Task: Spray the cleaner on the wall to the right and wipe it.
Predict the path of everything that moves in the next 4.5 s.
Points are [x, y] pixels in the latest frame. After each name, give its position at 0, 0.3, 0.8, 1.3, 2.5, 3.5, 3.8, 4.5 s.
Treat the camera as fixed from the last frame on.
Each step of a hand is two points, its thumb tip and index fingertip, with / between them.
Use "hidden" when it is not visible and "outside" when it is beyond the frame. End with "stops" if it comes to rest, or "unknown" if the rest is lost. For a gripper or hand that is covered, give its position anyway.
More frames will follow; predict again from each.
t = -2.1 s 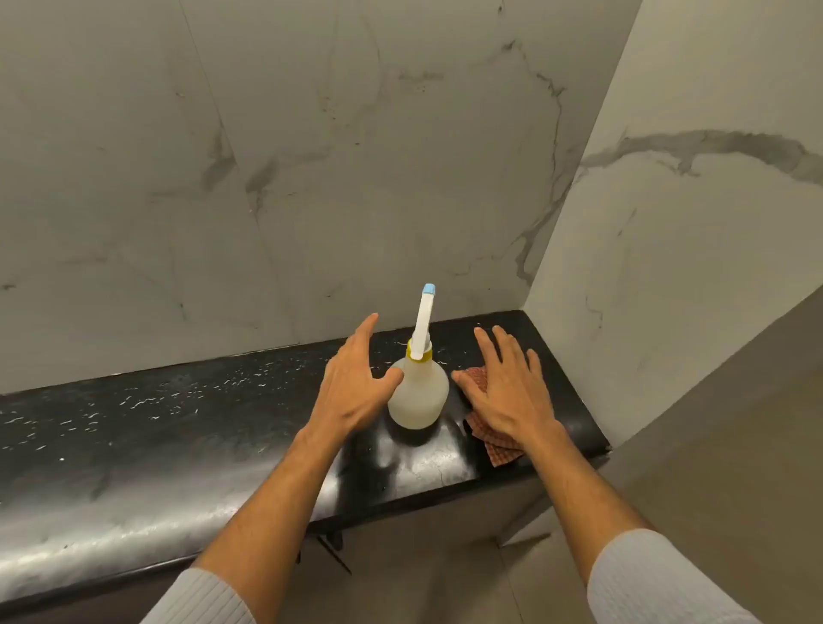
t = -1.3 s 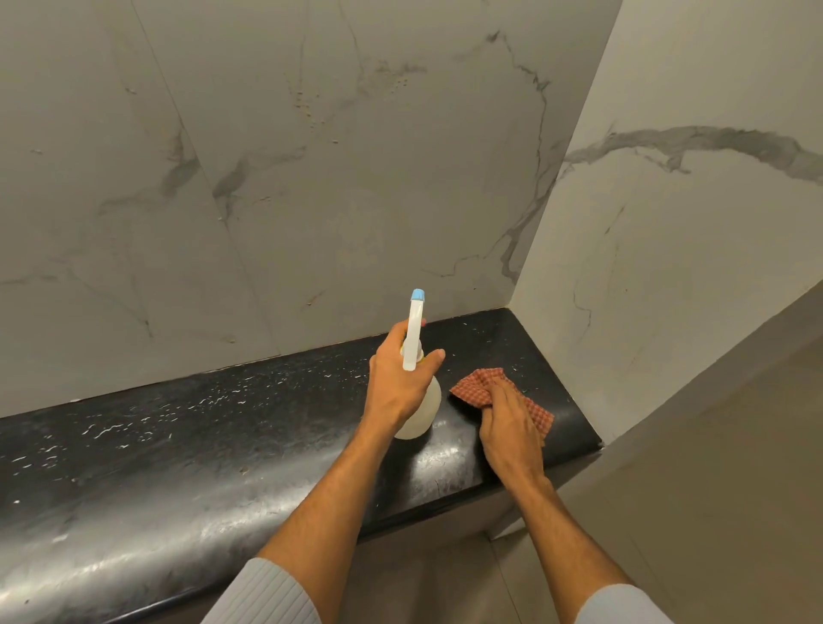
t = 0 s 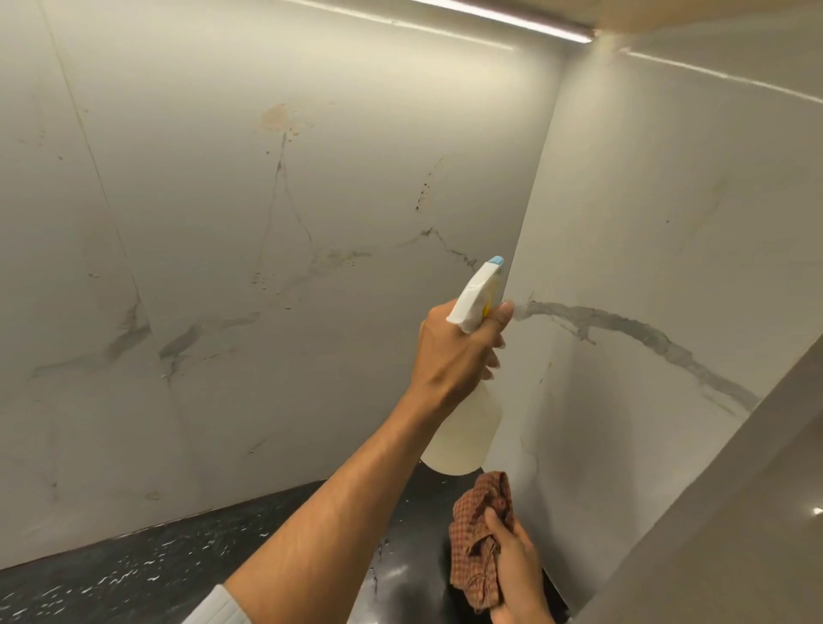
white spray bottle with blue nozzle: [465, 389] [484, 365] [512, 374] [487, 464] [435, 426] [434, 378] [442, 366] [468, 354]
red checkered cloth: [480, 538] [475, 546] [473, 541] [479, 568] [668, 248] [566, 333] [567, 350] [642, 241]
left hand: [502, 303]/[496, 322] [525, 280]/[512, 305] [579, 292]/[566, 304] [547, 383]/[517, 416] [460, 339]/[456, 369] [465, 289]/[452, 319] [475, 269]/[465, 302] [495, 250]/[483, 288]
right hand: [481, 513]/[480, 506] [475, 523]/[475, 519] [474, 521]/[474, 522] [482, 531]/[478, 533] [612, 274]/[614, 212] [542, 331]/[534, 294] [540, 359]/[520, 311] [585, 253]/[572, 203]

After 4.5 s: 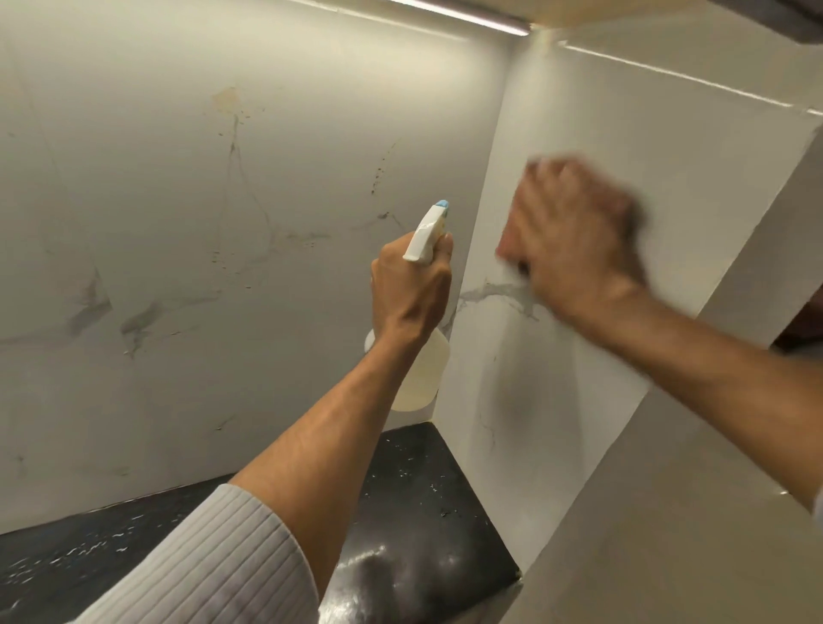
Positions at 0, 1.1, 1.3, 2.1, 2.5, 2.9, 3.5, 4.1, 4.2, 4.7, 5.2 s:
white spray bottle with blue nozzle: [414, 328] [387, 351] [389, 371] [384, 406] [393, 388] [401, 355] [367, 335] [379, 330] [380, 332] [374, 322] [376, 334]
red checkered cloth: [566, 221] [496, 282] [485, 389] [528, 325] [572, 277] [556, 209] [555, 284] [553, 364] [554, 321] [560, 114] [634, 184]
left hand: [439, 232]/[431, 268] [414, 262]/[402, 295] [417, 285]/[411, 316] [413, 323]/[406, 348] [420, 306]/[412, 334] [434, 269]/[424, 298] [403, 247]/[395, 270] [415, 244]/[403, 274] [414, 246]/[403, 276] [407, 232]/[398, 266] [405, 246]/[403, 275]
right hand: [523, 235]/[515, 188] [472, 298]/[468, 257] [467, 406]/[457, 361] [500, 336]/[490, 296] [538, 299]/[532, 256] [518, 225]/[512, 160] unknown

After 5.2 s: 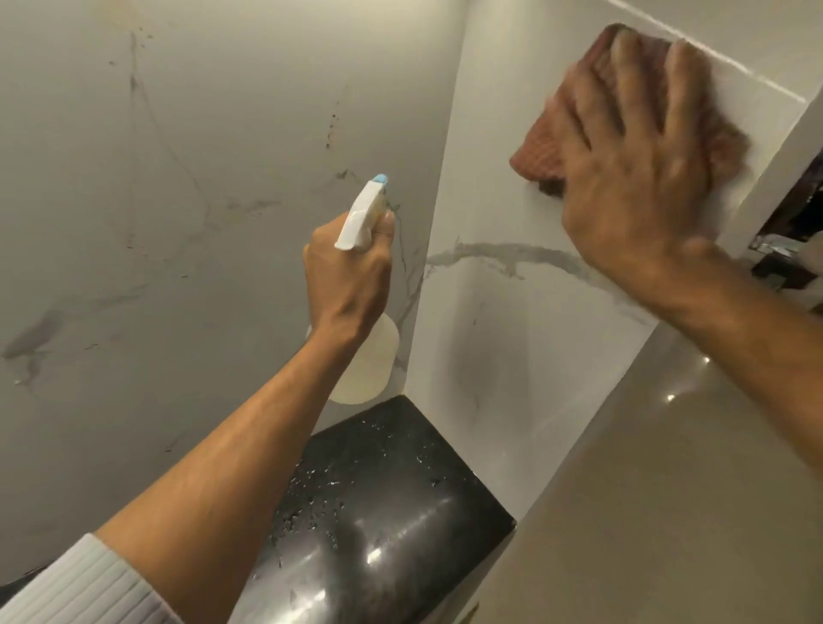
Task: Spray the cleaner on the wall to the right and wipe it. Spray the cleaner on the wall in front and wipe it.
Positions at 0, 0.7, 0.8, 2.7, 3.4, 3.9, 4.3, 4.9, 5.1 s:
white spray bottle with blue nozzle: [358, 314] [349, 399] [340, 411] [333, 336] [228, 411] [247, 286] [269, 284] [277, 356] [271, 366]
red checkered cloth: [628, 122] [464, 287] [445, 321] [493, 293] [480, 477] [427, 440] [389, 319] [386, 299] [378, 294]
left hand: [382, 208]/[380, 242] [378, 307]/[366, 339] [369, 320]/[358, 353] [367, 241]/[355, 275] [255, 298]/[252, 339] [254, 141]/[245, 208] [304, 142]/[290, 194] [295, 234]/[282, 288] [288, 250]/[277, 294]
right hand: [588, 165]/[586, 83] [456, 312]/[444, 270] [431, 344]/[418, 307] [470, 295]/[502, 263] [436, 497]/[431, 471] [418, 412]/[405, 397] [393, 286]/[382, 272] [395, 269]/[381, 261] [387, 267]/[379, 256]

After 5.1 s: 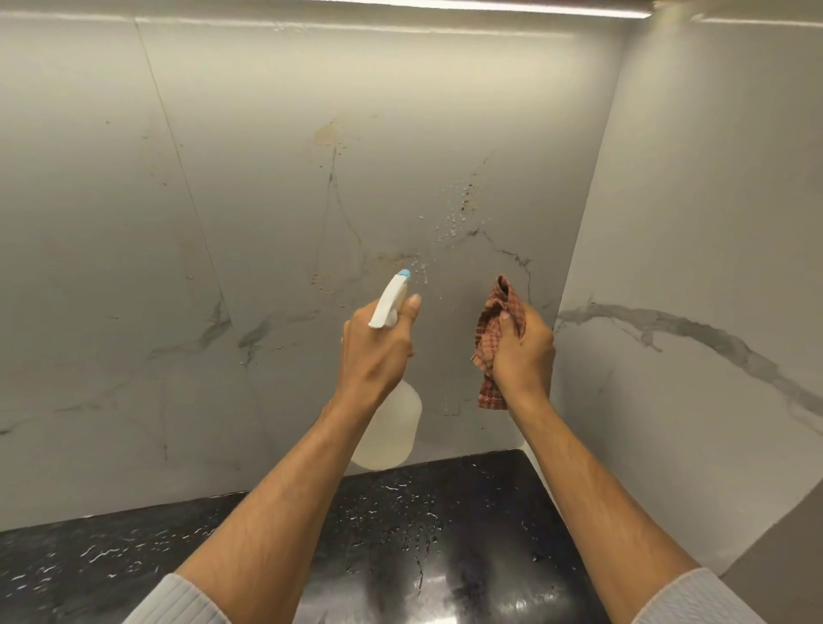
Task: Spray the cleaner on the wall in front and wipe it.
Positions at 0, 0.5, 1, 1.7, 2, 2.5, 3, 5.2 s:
white spray bottle with blue nozzle: [387, 389] [384, 457] [360, 441] [338, 359] [336, 356] [305, 374] [332, 409] [363, 440]
red checkered cloth: [498, 341] [529, 350] [522, 235] [425, 225] [419, 112] [391, 114] [508, 159] hidden
left hand: [415, 295]/[403, 330] [424, 366]/[407, 397] [378, 348]/[375, 378] [344, 264]/[344, 300] [338, 261]/[337, 297] [303, 284]/[311, 318] [339, 325]/[344, 357] [381, 366]/[378, 391]
right hand: [509, 316]/[505, 305] [542, 324]/[533, 315] [541, 204]/[553, 183] [380, 243]/[407, 188] [373, 122]/[401, 65] [345, 139]/[360, 64] [477, 157]/[520, 112] unknown

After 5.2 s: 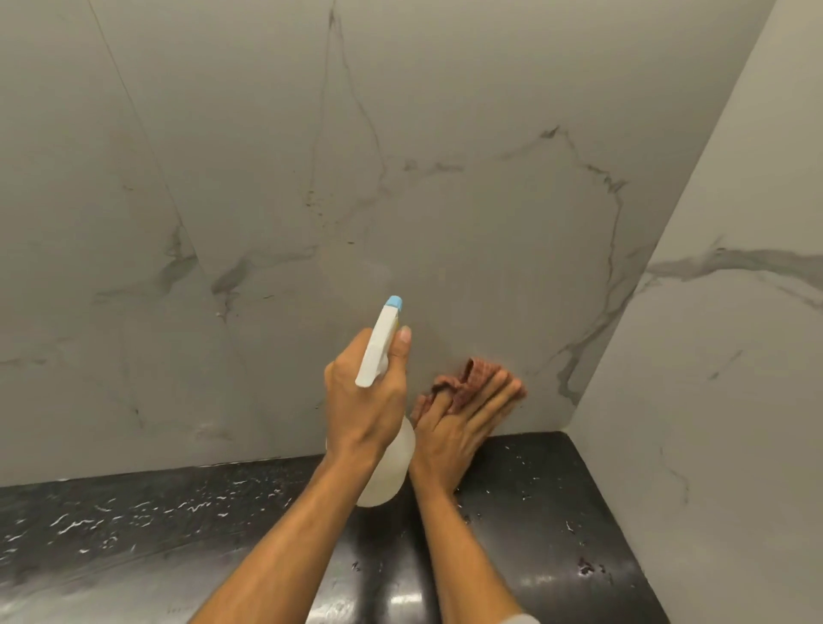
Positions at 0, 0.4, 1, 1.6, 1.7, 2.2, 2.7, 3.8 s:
white spray bottle with blue nozzle: [375, 422] [326, 441] [353, 428] [357, 437] [366, 437] [349, 428] [266, 376] [120, 340]
red checkered cloth: hidden hidden [524, 286] [494, 322] [499, 384] [520, 240] [446, 118] [509, 97]
left hand: [402, 326]/[397, 358] [360, 346]/[349, 372] [374, 334]/[367, 370] [377, 342]/[369, 375] [386, 343]/[380, 374] [361, 324]/[358, 358] [263, 238]/[279, 286] [76, 169]/[130, 238]

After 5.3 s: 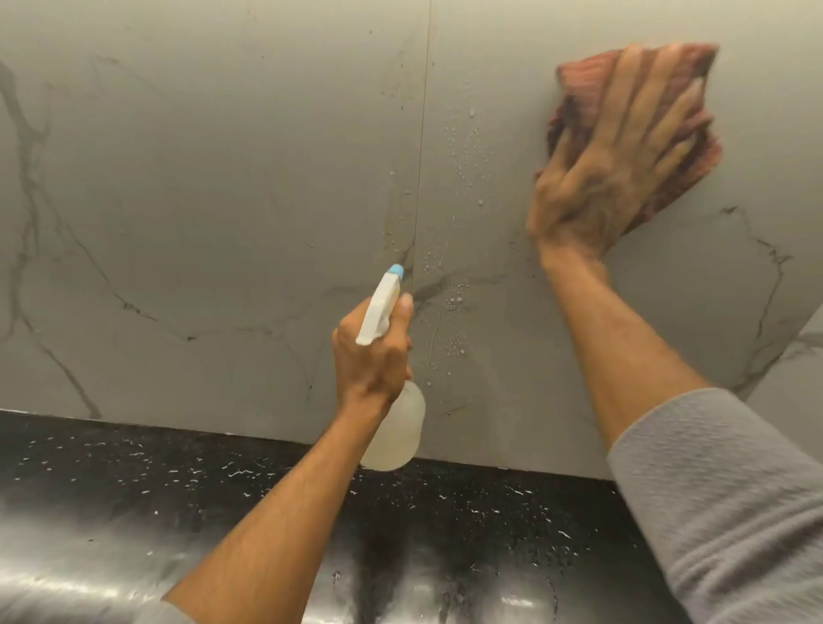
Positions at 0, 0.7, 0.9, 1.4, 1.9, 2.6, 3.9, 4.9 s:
white spray bottle with blue nozzle: [388, 389] [351, 334] [344, 305] [315, 280] [321, 311] [356, 389] [229, 422] [163, 295]
red checkered cloth: [630, 133] [472, 275] [553, 79] [459, 39] [537, 105] [429, 391] [481, 296] [344, 160]
left hand: [404, 294]/[403, 333] [370, 224]/[371, 265] [363, 187]/[365, 233] [331, 165]/[336, 207] [339, 207]/[341, 248] [376, 305]/[368, 336] [251, 326]/[266, 354] [189, 177]/[195, 235]
right hand: [581, 109]/[641, 64] [457, 299]/[437, 244] [509, 76]/[548, 7] [409, 41]/outside [491, 105]/[527, 33] [405, 404]/[390, 370] [472, 321]/[451, 261] [329, 190]/[307, 103]

